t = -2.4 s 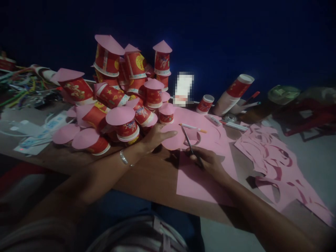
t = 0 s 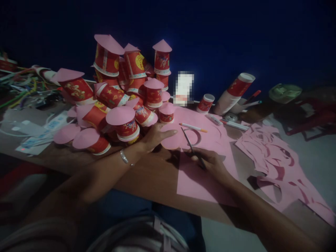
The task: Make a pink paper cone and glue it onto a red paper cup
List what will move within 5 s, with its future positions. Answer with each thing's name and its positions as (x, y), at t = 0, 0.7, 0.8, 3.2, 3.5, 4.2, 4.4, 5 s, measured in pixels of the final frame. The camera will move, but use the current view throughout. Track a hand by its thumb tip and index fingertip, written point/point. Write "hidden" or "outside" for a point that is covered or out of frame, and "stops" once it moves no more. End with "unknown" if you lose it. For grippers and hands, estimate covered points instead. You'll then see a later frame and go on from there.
black-handled scissors: (191, 148) (211, 137) (235, 130) (204, 140) (202, 141) (208, 139) (207, 139) (198, 146)
pink paper circle: (173, 137) (174, 134) (174, 133) (179, 134) (186, 146) (186, 144) (185, 144) (178, 132)
curled pink paper strip: hidden (191, 138) (190, 139) (189, 142) hidden hidden hidden (186, 149)
left hand: (179, 132)/(177, 131) (178, 130)/(179, 127) (178, 130)/(179, 127) (180, 135)/(178, 132) (178, 146)/(185, 149) (189, 146)/(188, 142) (188, 146)/(186, 141) (178, 131)/(179, 129)
right hand: (190, 157)/(185, 152) (209, 144)/(204, 143) (231, 134)/(222, 135) (199, 147)/(197, 140) (196, 147)/(196, 141) (196, 146)/(201, 140) (195, 148)/(199, 141) (195, 154)/(193, 147)

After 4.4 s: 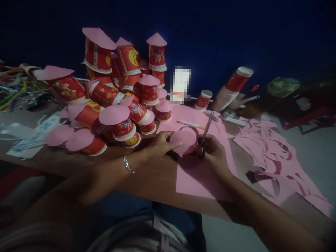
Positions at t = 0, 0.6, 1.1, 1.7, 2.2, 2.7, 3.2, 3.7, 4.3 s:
black-handled scissors: (205, 137) (196, 144) (190, 146) (189, 146) (189, 145) (189, 146) (188, 146) (189, 164) (195, 165)
pink paper circle: (183, 141) (176, 130) (176, 131) (175, 131) (175, 130) (175, 130) (170, 123) (177, 126) (177, 127)
large pink paper sheet: (203, 156) (203, 156) (203, 156) (203, 156) (203, 156) (203, 156) (203, 156) (212, 168) (209, 161)
left hand: (186, 144)/(184, 139) (176, 129)/(177, 127) (177, 130)/(176, 129) (176, 130)/(176, 130) (176, 130)/(177, 126) (175, 130)/(176, 127) (170, 124)/(171, 119) (173, 126)/(173, 130) (174, 127)/(176, 130)
right hand: (193, 146)/(197, 138) (193, 151)/(191, 144) (191, 155)/(186, 149) (192, 154)/(185, 149) (193, 153)/(186, 148) (193, 153)/(185, 149) (194, 152)/(189, 148) (204, 164)/(191, 156) (187, 141)/(187, 134)

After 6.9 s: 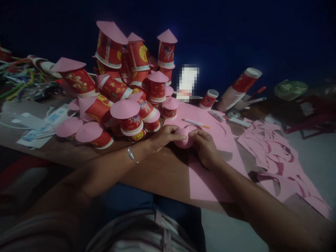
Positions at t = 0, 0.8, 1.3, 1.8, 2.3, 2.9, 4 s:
black-handled scissors: (204, 161) (204, 161) (204, 151) (206, 149) (210, 152) stops
pink paper circle: (184, 139) (184, 135) (179, 149) (178, 149) (175, 149) (173, 153) (175, 154)
white glue stick: (217, 116) (217, 116) (217, 116) (217, 116) (217, 116) hidden (212, 110)
white and orange pen: (196, 123) (196, 123) (196, 123) (196, 123) (196, 123) (195, 120) (204, 117)
large pink paper sheet: (213, 158) (213, 158) (215, 153) (219, 153) stops
left hand: (189, 138)/(184, 138) (185, 128)/(182, 130) (181, 145)/(181, 135) (177, 144)/(180, 136) (174, 145)/(180, 137) (174, 145)/(177, 142) (176, 139)/(179, 135)
right hand: (188, 133)/(190, 137) (194, 135)/(191, 134) (203, 156)/(195, 149) (201, 146)/(198, 139) (223, 122)/(221, 122) (204, 121)/(204, 125) (210, 115)/(209, 116)

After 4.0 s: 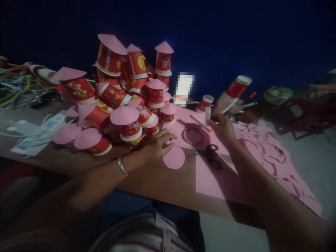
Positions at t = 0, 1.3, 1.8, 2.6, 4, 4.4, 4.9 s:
white glue stick: (208, 114) (178, 141) (187, 143) (201, 130) (188, 136) (191, 130) (199, 124)
small translucent glue cap: hidden hidden hidden hidden (178, 160) (179, 180) (187, 149)
left hand: (174, 143)/(177, 139) (177, 144)/(178, 140) (180, 149)/(181, 136) (177, 132)/(177, 133) (185, 139)/(183, 136) (186, 160)/(185, 144) (186, 152)/(183, 150)
right hand: (205, 119)/(205, 120) (183, 144)/(181, 137) (180, 146)/(177, 139) (198, 128)/(198, 129) (199, 130)/(193, 143) (198, 128)/(198, 137) (206, 123)/(203, 131)

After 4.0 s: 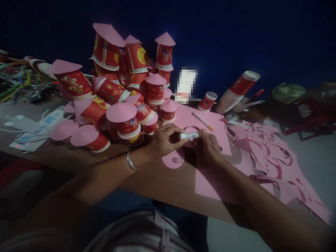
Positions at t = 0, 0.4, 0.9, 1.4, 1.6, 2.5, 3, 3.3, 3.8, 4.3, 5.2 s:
white glue stick: (189, 136) (193, 129) (200, 123) (202, 122) (191, 129) (186, 136) (186, 135) (201, 138) (201, 142) (214, 135) (195, 138)
small translucent glue cap: (177, 160) (177, 181) (187, 148) hidden hidden hidden hidden hidden hidden hidden hidden
left hand: (186, 139)/(184, 135) (186, 161)/(185, 144) (186, 152)/(183, 149) (188, 132)/(186, 128) (190, 138)/(186, 125) (187, 139)/(185, 135) (187, 139)/(185, 134) (179, 146)/(180, 143) (171, 160)/(173, 154) (171, 159)/(173, 150) (178, 144)/(175, 141)
right hand: (200, 129)/(194, 142) (199, 127)/(199, 136) (208, 122)/(205, 130) (210, 121)/(207, 129) (202, 126)/(199, 133) (199, 130)/(192, 137) (195, 133)/(191, 137) (205, 133)/(204, 133) (205, 136)/(202, 138) (221, 128)/(214, 133) (195, 141)/(199, 141)

